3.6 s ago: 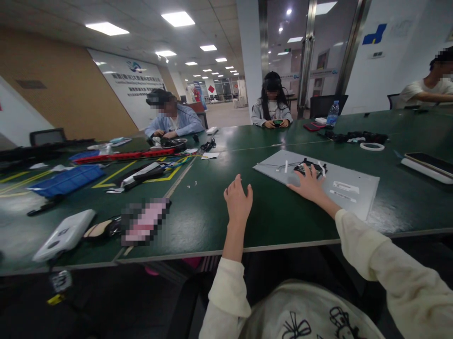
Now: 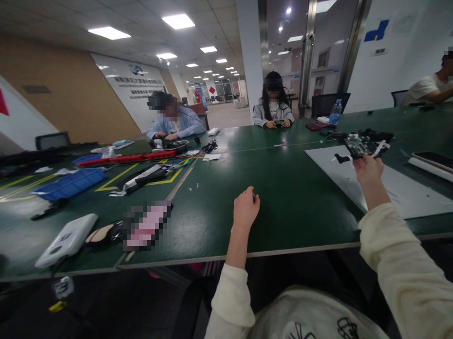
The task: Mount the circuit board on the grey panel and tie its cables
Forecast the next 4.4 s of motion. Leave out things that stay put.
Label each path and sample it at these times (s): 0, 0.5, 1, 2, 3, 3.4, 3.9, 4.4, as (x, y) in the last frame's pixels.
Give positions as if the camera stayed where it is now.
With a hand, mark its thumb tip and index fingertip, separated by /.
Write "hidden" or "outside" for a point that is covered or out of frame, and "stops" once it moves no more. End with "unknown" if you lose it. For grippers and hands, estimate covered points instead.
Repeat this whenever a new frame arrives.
circuit board in black bracket with cables: (358, 147) (284, 176) (277, 190) (275, 186) (273, 181) (273, 181) (273, 191) (273, 192)
white tape strip: hidden (296, 187) (291, 199) (283, 197) (284, 202) (286, 191) (302, 191) (293, 170)
left hand: (258, 196)/(256, 188) (252, 189)/(251, 180) (268, 198)/(268, 185) (268, 200)/(272, 186) (269, 194)/(269, 183) (267, 194)/(267, 184) (267, 201)/(270, 193) (267, 201)/(270, 193)
right hand: (362, 157)/(369, 154) (295, 176)/(296, 173) (288, 187)/(287, 184) (288, 179)/(284, 180) (287, 198)/(279, 193) (287, 193)/(284, 196) (298, 184)/(295, 184) (299, 168)/(297, 166)

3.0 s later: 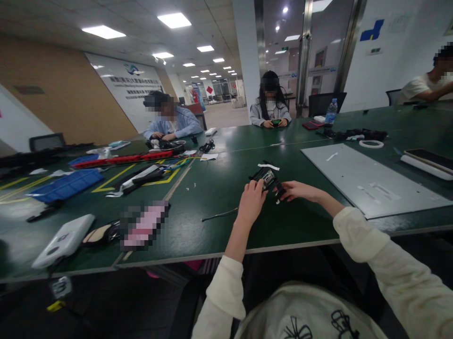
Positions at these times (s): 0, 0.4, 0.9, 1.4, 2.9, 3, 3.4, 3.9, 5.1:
circuit board in black bracket with cables: (268, 180) (268, 180) (268, 190) (268, 190) (268, 191) (269, 191) (269, 191) hidden (268, 190)
white tape strip: (279, 201) (282, 190) (296, 189) (287, 169) (257, 192) (257, 193) (256, 193) hidden (254, 194)
white tape strip: (332, 156) (332, 156) (332, 156) (332, 156) (328, 156) (327, 155) (304, 144) (244, 196) (250, 201)
left hand: (265, 192)/(264, 182) (263, 193)/(263, 183) (263, 200)/(265, 192) (263, 199)/(266, 192) (268, 182)/(267, 179) stops
right hand: (282, 196)/(275, 192) (282, 192)/(280, 195) (293, 183)/(290, 183) (293, 167)/(291, 165) (334, 140)/(327, 144) (331, 141)/(323, 144) (310, 145)/(307, 145) (251, 200)/(246, 202) (314, 171)/(321, 168)

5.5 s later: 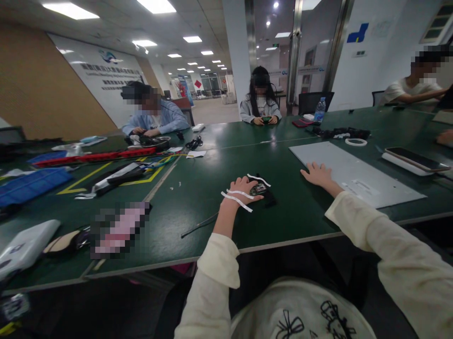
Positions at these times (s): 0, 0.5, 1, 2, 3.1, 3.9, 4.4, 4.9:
grey panel: (350, 174) (325, 174) (292, 184) (267, 193) (263, 194) stops
circuit board in black bracket with cables: (258, 189) (255, 179) (248, 164) (264, 186) (259, 188) (259, 185) (261, 185) (263, 184)
white tape strip: (240, 193) (235, 188) (221, 175) (246, 188) (209, 233) (239, 189) (241, 190) (243, 191)
white tape strip: (237, 201) (231, 197) (217, 188) (243, 196) (211, 248) (234, 196) (236, 198) (239, 199)
left hand: (262, 197)/(258, 184) (258, 186)/(254, 171) (253, 172)/(249, 156) (267, 191)/(265, 180) (223, 211)/(219, 204) (258, 188)/(250, 177) unknown
right hand: (301, 170)/(307, 166) (283, 182)/(287, 172) (265, 207)/(258, 192) (272, 228)/(262, 225) (283, 195)/(282, 180) (281, 184)/(282, 174) (281, 182)/(281, 174) (281, 178)/(275, 173)

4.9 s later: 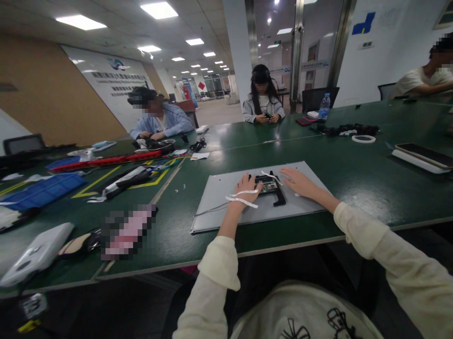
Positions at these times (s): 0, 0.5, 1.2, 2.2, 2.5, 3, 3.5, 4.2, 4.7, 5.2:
white tape strip: (246, 192) (257, 182) (257, 184) (277, 175) (281, 184) (279, 193) (279, 194) (271, 198) hidden hidden
white tape strip: (242, 201) (255, 189) (257, 193) (250, 196) (244, 195) (249, 206) (256, 211) (254, 212) (249, 211) (245, 202)
left hand: (261, 185)/(256, 178) (268, 177)/(268, 179) (268, 175)/(268, 175) (258, 170)/(261, 172) (274, 175)/(276, 191) (274, 192)/(269, 202) (274, 195)/(271, 200) (268, 199)/(266, 201) (267, 199)/(266, 202) (255, 199)/(254, 203)
right hand: (284, 179)/(278, 173) (284, 186)/(277, 186) (286, 182)/(282, 184) (288, 176)/(287, 174) (288, 178)/(287, 177) (286, 188)/(284, 187) (285, 192)/(283, 190) (280, 206)/(269, 198) (271, 213)/(266, 213) (249, 176)/(247, 177)

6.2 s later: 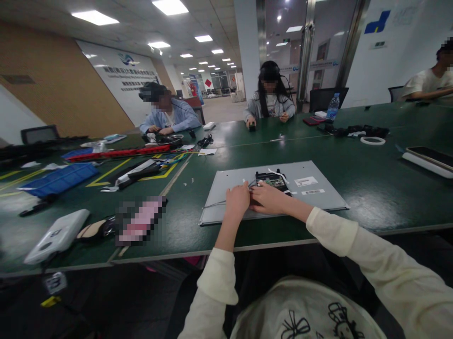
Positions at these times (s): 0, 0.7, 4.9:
circuit board in black bracket with cables: (272, 182) (272, 182) (344, 158)
left hand: (246, 190)/(247, 186) (241, 180)/(238, 172) (247, 188)/(245, 178)
right hand: (251, 208)/(252, 201) (259, 219)/(249, 202) (350, 158)/(360, 151)

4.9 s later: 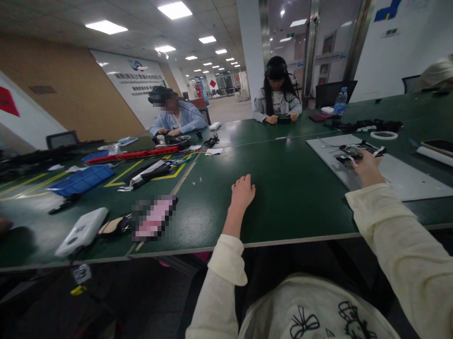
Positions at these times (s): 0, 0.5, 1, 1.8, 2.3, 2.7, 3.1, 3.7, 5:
circuit board in black bracket with cables: (353, 153) (318, 162) (277, 172) (275, 180) stops
white tape strip: hidden hidden (343, 147) (338, 148) (336, 147) (338, 145) (258, 160) (252, 178) (244, 186)
left hand: (254, 185)/(252, 176) (254, 185)/(251, 175) (252, 176)/(250, 166) (272, 165)/(270, 160) (270, 170)/(268, 167) (270, 170)/(267, 169) (269, 170)/(268, 168) (270, 171)/(270, 168) (271, 182)/(266, 170)

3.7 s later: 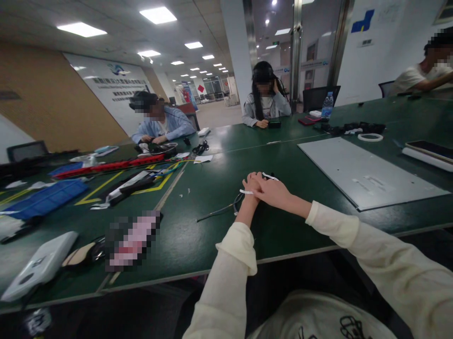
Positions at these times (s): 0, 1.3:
white tape strip: (247, 192) (238, 199)
left hand: (265, 179)/(264, 176) (266, 192)/(260, 179)
right hand: (253, 192)/(252, 178) (321, 166)/(326, 165)

